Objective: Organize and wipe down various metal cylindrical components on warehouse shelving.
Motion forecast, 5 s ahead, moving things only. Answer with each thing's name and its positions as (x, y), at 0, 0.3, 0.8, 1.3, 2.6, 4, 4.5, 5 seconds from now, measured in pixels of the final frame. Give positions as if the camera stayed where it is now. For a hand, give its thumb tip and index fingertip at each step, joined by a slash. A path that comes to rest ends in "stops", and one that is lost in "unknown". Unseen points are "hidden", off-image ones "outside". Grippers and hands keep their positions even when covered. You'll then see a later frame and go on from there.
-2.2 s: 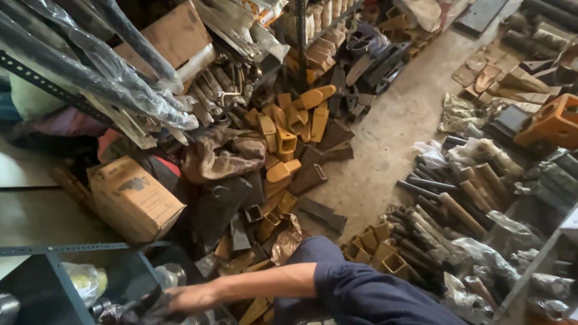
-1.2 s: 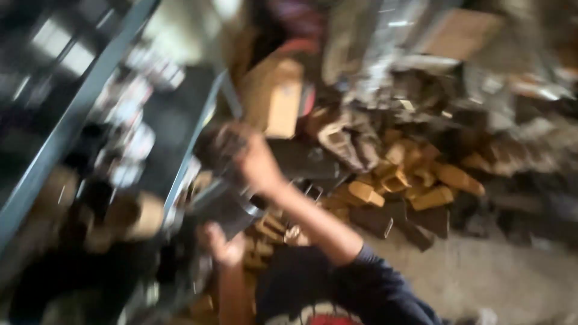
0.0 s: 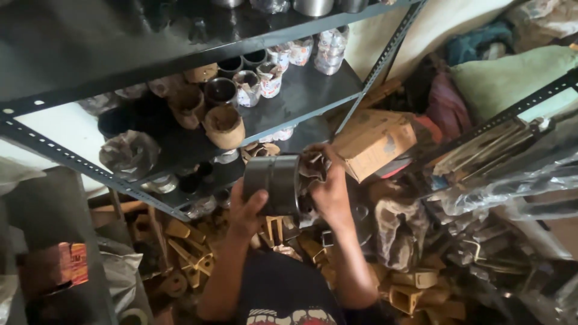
dark wiping rag: (313, 169) (321, 181) (311, 167) (318, 167) (277, 166) (318, 174) (383, 232) (368, 223)
large dark metal bushing: (273, 185) (287, 194) (279, 181) (284, 184) (276, 198) (253, 167) (32, 13) outside
left hand: (271, 199)/(262, 181) (285, 215)/(278, 178) (275, 183)/(272, 181) (281, 192)/(277, 191) (276, 204)/(264, 189) (220, 177)/(216, 163) (85, 38)/(41, 8) (36, 29)/(12, 0)
right hand: (312, 179)/(311, 151) (311, 184)/(312, 164) (292, 183)/(298, 161) (299, 183)/(308, 161) (277, 196)/(272, 182) (323, 176)/(329, 168) (378, 223)/(390, 220) (363, 219)/(374, 215)

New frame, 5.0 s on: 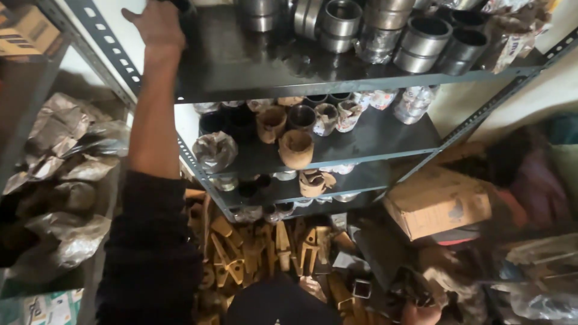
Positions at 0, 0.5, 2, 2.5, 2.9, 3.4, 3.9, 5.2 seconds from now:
dark wiping rag: (418, 288) (425, 299) hidden hidden hidden (398, 237) (372, 172) (351, 219)
large dark metal bushing: (181, 14) (177, 15) outside outside outside outside outside hidden
short grooved steel bushing: (307, 16) (307, 16) (307, 16) (333, 8) (324, 16) (284, 37) (334, 191) (334, 225)
left hand: (180, 45)/(172, 23) (178, 43)/(166, 16) outside (338, 4)/outside (326, 13)/(309, 10) (260, 15)/(263, 17) (301, 157)/(320, 155) (345, 230)/(347, 200)
right hand: (414, 282)/(428, 282) (411, 295)/(414, 287) unknown

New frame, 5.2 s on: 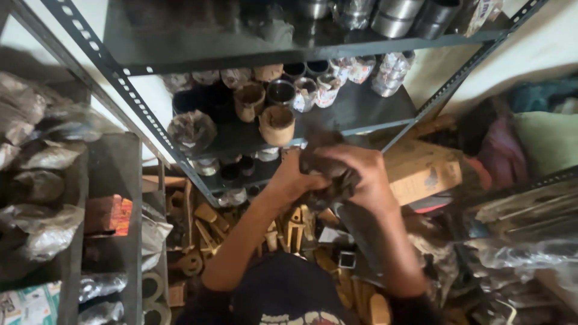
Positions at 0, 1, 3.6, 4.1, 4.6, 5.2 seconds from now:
dark wiping rag: (331, 170) (362, 157) hidden hidden hidden (354, 167)
short grooved steel bushing: (315, 170) (342, 187) outside outside outside hidden
short grooved steel bushing: outside outside outside outside outside (336, 154)
left hand: (326, 183)/(327, 160) (347, 181)/(347, 189) outside outside outside (321, 144)/(331, 150)
right hand: (321, 182)/(322, 153) (355, 177)/(367, 162) unknown

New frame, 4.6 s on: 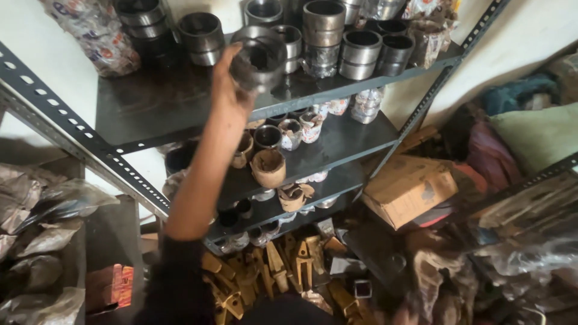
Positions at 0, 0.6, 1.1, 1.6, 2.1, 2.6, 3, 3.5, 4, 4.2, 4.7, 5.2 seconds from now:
dark wiping rag: hidden (346, 217) (366, 207) (359, 237) (382, 242) (356, 246) (341, 246) (355, 226) (330, 233) (323, 234) (333, 249) (343, 240)
short grooved steel bushing: (257, 60) (324, 204) (348, 237) (320, 244) (339, 250) (321, 235) (324, 237) (326, 243) (313, 247) (311, 236) (303, 246) (310, 240)
left hand: (240, 47)/(244, 52) (308, 194)/(319, 198) (330, 212)/(338, 220) (306, 219)/(321, 225) (320, 227)/(316, 234) (305, 232)/(310, 234) (334, 253)/(333, 228) (313, 243)/(328, 246) (285, 229)/(323, 225) (285, 235)/(315, 223) (274, 251)/(292, 224) (267, 248)/(296, 230)

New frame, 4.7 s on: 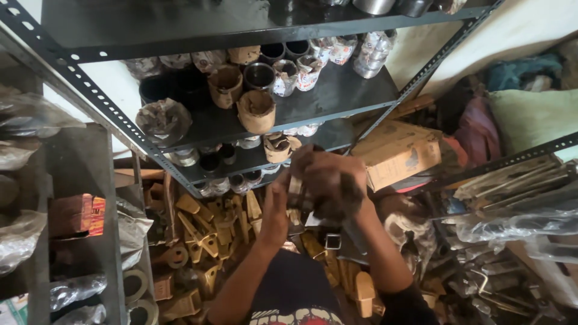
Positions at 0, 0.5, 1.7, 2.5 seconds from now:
dark wiping rag: (332, 191) (334, 193) (343, 191) (345, 172)
short grooved steel bushing: (298, 190) (305, 186) (332, 167) (304, 173)
left hand: (271, 189)/(289, 168) (261, 188)/(291, 175) (307, 213)/(330, 175) (295, 195)/(305, 164)
right hand: (329, 171)/(312, 167) (345, 188)/(339, 178) (333, 196)/(338, 184) (347, 169)/(340, 147)

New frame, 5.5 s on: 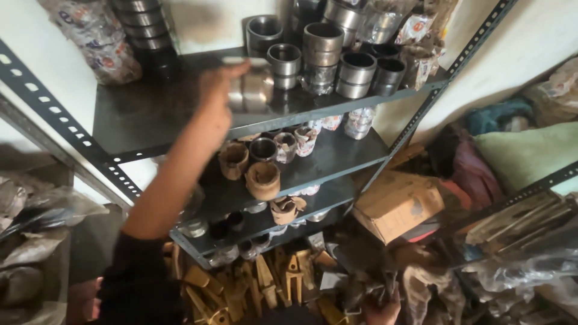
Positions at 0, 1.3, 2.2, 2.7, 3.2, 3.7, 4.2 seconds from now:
dark wiping rag: hidden (334, 206) (348, 245) (293, 202) (330, 204) (294, 253) (277, 203)
wide grooved steel bushing: (249, 86) (310, 244) (304, 227) (298, 238) (302, 234) (277, 218) (303, 235)
left hand: (247, 63)/(248, 67) (307, 245)/(306, 240) (274, 240)/(281, 226) (297, 250)/(281, 239) (264, 249)/(275, 229) (254, 254)/(267, 231) (289, 260)/(283, 241)

